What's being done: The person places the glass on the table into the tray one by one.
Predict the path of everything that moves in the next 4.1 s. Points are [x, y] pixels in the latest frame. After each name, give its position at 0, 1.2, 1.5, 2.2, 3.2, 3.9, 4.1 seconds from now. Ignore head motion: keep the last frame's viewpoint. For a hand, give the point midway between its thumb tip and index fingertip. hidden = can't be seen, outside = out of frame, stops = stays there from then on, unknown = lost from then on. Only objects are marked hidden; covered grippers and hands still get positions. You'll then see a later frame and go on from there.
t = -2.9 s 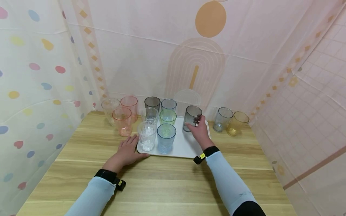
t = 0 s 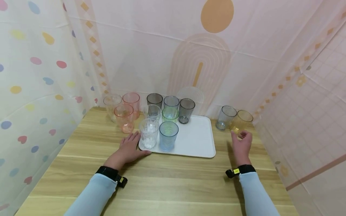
yellow glass: [241, 122] [240, 126] [234, 129] [200, 126] [187, 124] stops
right hand: [228, 131] [232, 123] [226, 128] [193, 124] [179, 121] stops

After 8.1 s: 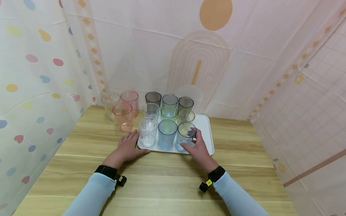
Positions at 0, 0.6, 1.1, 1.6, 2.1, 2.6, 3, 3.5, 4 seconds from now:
pink glass: [123, 116] [123, 116] [123, 116] [123, 116] [124, 117] [122, 130] [135, 149] [172, 163] [174, 163]
left hand: [138, 140] [138, 140] [133, 140] [114, 120] [115, 115] [113, 127] [128, 146] [162, 161] [165, 163]
right hand: [178, 135] [182, 136] [194, 146] [198, 153] [197, 156] [193, 156] [185, 158] [170, 162] [168, 162]

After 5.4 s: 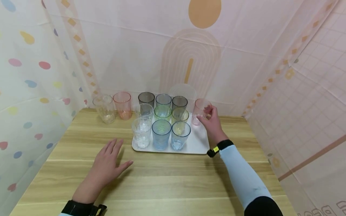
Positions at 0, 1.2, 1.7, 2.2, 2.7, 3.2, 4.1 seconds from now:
left hand: [121, 150] [118, 153] [118, 151] [119, 151] [115, 146] [89, 111] [94, 110]
right hand: [194, 111] [188, 108] [196, 114] [201, 144] [195, 162] [190, 165] [191, 165]

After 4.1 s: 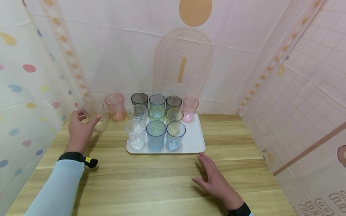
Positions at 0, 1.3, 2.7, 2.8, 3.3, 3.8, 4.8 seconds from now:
clear glass: [97, 116] [159, 170] [199, 137] [199, 130] [193, 121] [191, 122] [191, 122]
left hand: [86, 113] [148, 168] [119, 162] [119, 162] unknown
right hand: [187, 165] [165, 167] [193, 133] [193, 127] [186, 117] [184, 119] [190, 156]

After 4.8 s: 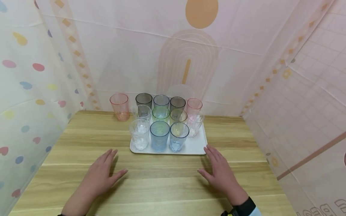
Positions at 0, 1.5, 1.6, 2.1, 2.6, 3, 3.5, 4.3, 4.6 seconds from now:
pink glass: [121, 107] [121, 107] [121, 107] [110, 117] [116, 153] [146, 167] [172, 177] [184, 169] [196, 152]
left hand: [115, 159] [111, 100] [111, 100] [99, 111] [107, 147] [137, 164] [162, 173] [142, 165] [128, 163]
right hand: [193, 157] [193, 164] [193, 164] [194, 162] [190, 162] [184, 163] [169, 172] [178, 166] [190, 148]

